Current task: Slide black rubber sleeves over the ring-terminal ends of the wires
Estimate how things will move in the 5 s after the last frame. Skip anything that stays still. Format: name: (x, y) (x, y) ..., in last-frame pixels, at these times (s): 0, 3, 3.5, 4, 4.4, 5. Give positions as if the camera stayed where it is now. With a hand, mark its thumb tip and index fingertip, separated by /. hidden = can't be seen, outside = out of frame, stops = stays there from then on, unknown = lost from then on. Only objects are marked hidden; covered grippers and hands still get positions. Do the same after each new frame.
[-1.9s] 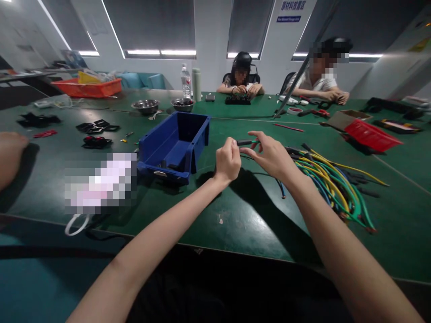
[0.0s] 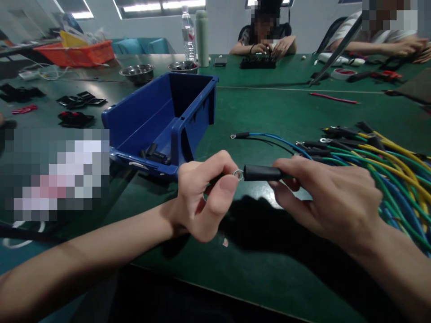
green and yellow ring-terminal wire: hidden hidden (300, 161) (305, 170) (309, 178) (304, 184)
black rubber sleeve: hidden (241, 153) (236, 156) (240, 160) (248, 171) (248, 175)
left hand: (238, 173)/(230, 189) (236, 154)/(245, 156) (243, 163)/(246, 156) (248, 171)/(264, 150) (254, 180)/(275, 163) (257, 188)/(262, 174)

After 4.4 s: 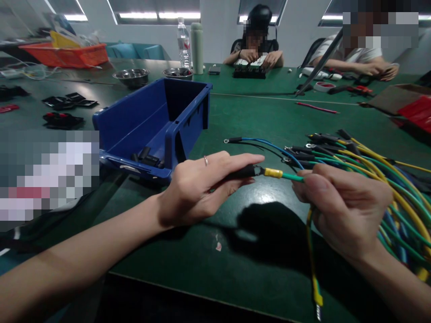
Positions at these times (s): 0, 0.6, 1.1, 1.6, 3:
green and yellow ring-terminal wire: (296, 179) (292, 184) (292, 185) (291, 189) (292, 189)
black rubber sleeve: (240, 172) (239, 176) (243, 175) (248, 183) (267, 185)
left hand: (246, 181)/(265, 164) (249, 188)/(252, 174) (244, 187)/(258, 166) (250, 192)/(264, 180) (240, 178)/(245, 187)
right hand: (295, 179)/(318, 208) (291, 180)/(316, 212) (291, 180)/(326, 214) (287, 185)/(321, 216) (288, 182)/(322, 215)

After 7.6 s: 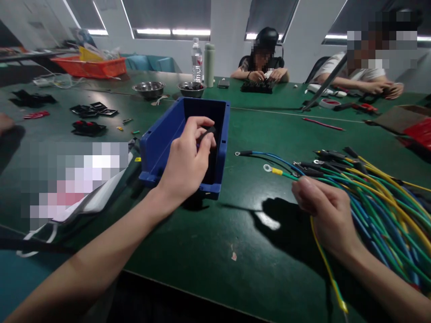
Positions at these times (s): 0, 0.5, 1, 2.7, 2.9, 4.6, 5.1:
green and yellow ring-terminal wire: (294, 178) hidden hidden (303, 210) (307, 207) hidden hidden
black rubber sleeve: (206, 135) (267, 204) (263, 193) (281, 203) (284, 199) hidden hidden
left hand: (211, 136)/(215, 126) (271, 210)/(278, 201) (272, 201)/(272, 187) (285, 216)/(280, 189) (272, 201)/(270, 206) (207, 153)/(197, 159) unknown

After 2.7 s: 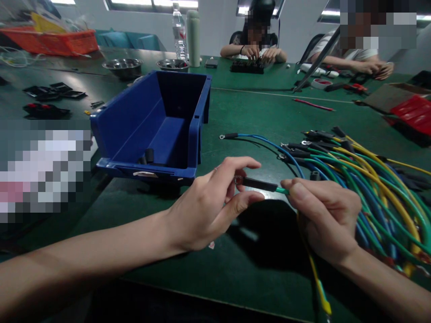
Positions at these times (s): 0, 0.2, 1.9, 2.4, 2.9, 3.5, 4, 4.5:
blue plastic bin: (155, 126) (155, 126) (155, 126) (152, 123) (147, 119) (154, 121) stops
green and yellow ring-terminal wire: hidden hidden hidden (364, 165) (346, 164) (328, 176) (288, 160) (279, 157)
black rubber sleeve: hidden hidden hidden hidden hidden (174, 129) hidden (215, 161)
left hand: (262, 199)/(259, 169) (248, 183)/(248, 189) (183, 135)/(175, 143) unknown

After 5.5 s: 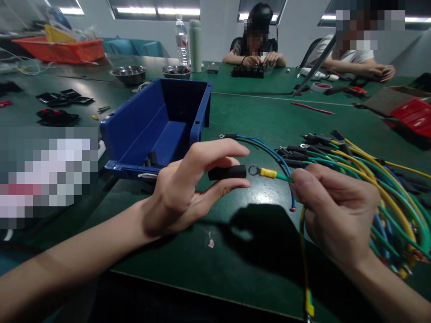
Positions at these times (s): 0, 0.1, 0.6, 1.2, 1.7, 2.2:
green and yellow ring-terminal wire: (288, 179) (286, 181) (273, 186) (275, 181) (276, 181) (278, 184)
black rubber sleeve: (228, 172) (229, 174) (237, 183) (250, 180) (254, 179) (255, 182)
left hand: (241, 190)/(246, 153) (244, 191)/(248, 159) (252, 199)/(251, 177) (229, 183)/(233, 168) (228, 185)/(236, 181) (229, 186)/(237, 182)
right hand: (288, 173)/(299, 206) (285, 175)/(298, 207) (276, 181)/(287, 210) (280, 176)/(294, 206) (280, 177)/(295, 208) (284, 177)/(297, 210)

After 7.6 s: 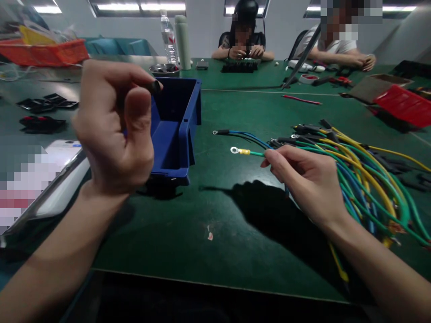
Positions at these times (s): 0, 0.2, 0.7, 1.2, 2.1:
green and yellow ring-terminal wire: (263, 155) (267, 159) (275, 164) (280, 164) (269, 182)
black rubber sleeve: (155, 87) (189, 129) (211, 154) (217, 159) (239, 183)
left hand: (146, 96)/(151, 83) (202, 141)/(200, 120) (219, 165)/(224, 146) (228, 172)/(228, 153) (252, 199)/(246, 174)
right hand: (265, 154)/(262, 168) (271, 159)/(265, 169) (278, 164)/(274, 172) (283, 167)/(278, 174) (267, 180)/(262, 189)

